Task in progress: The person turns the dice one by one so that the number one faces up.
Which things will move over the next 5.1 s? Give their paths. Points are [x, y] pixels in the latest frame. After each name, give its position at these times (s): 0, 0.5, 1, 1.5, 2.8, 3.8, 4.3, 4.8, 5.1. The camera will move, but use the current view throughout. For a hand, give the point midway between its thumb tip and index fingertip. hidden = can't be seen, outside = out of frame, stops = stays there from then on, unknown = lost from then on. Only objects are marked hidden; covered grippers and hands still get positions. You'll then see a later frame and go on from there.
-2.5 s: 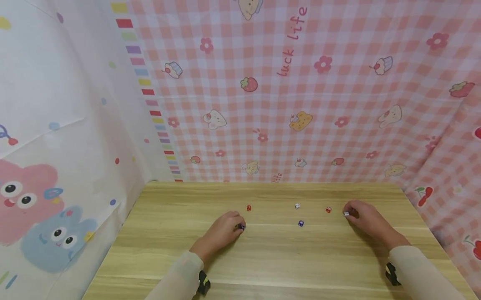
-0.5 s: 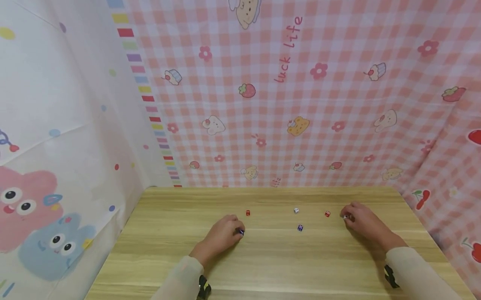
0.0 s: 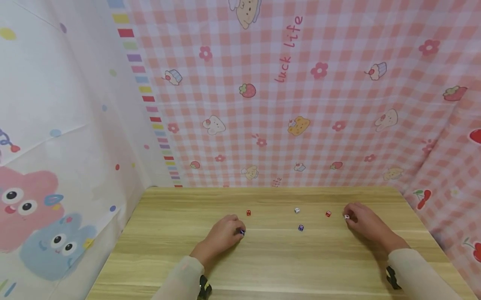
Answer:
white die: [346, 217] [347, 217] [347, 217] [347, 217] [348, 218] [332, 216] [305, 224] [284, 233] [282, 239]
right hand: [339, 215] [339, 214] [339, 216] [338, 215] [342, 216] [326, 215] [299, 222] [279, 231] [278, 235]

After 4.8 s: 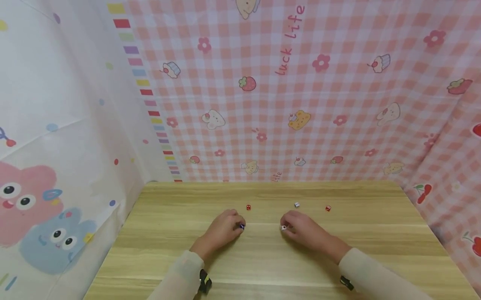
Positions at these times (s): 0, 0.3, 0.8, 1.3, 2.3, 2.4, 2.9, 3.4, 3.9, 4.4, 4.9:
right hand: [279, 226] [277, 230] [278, 231] [293, 216] [322, 206] stops

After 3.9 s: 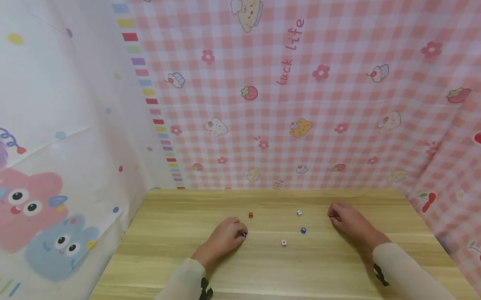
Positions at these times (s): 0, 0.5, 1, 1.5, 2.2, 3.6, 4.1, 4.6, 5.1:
red die: [331, 216] [331, 216] [332, 216] [332, 216] [331, 216] [309, 236] [305, 243] stops
right hand: [325, 215] [323, 214] [325, 214] [324, 215] [323, 215] [303, 234] [298, 240] [298, 240] [302, 227]

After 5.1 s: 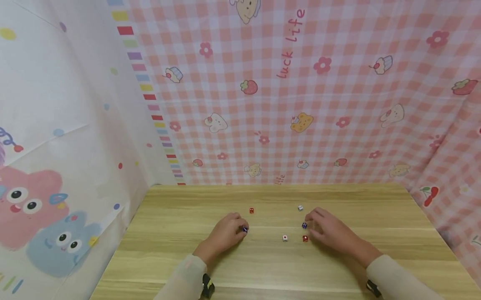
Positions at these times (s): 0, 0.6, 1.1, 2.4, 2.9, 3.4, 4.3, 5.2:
blue die: [304, 225] [305, 225] [305, 224] [306, 225] [313, 226] [321, 238] stops
right hand: [303, 222] [299, 224] [299, 223] [299, 223] [306, 225] [314, 235] [316, 236] [311, 215]

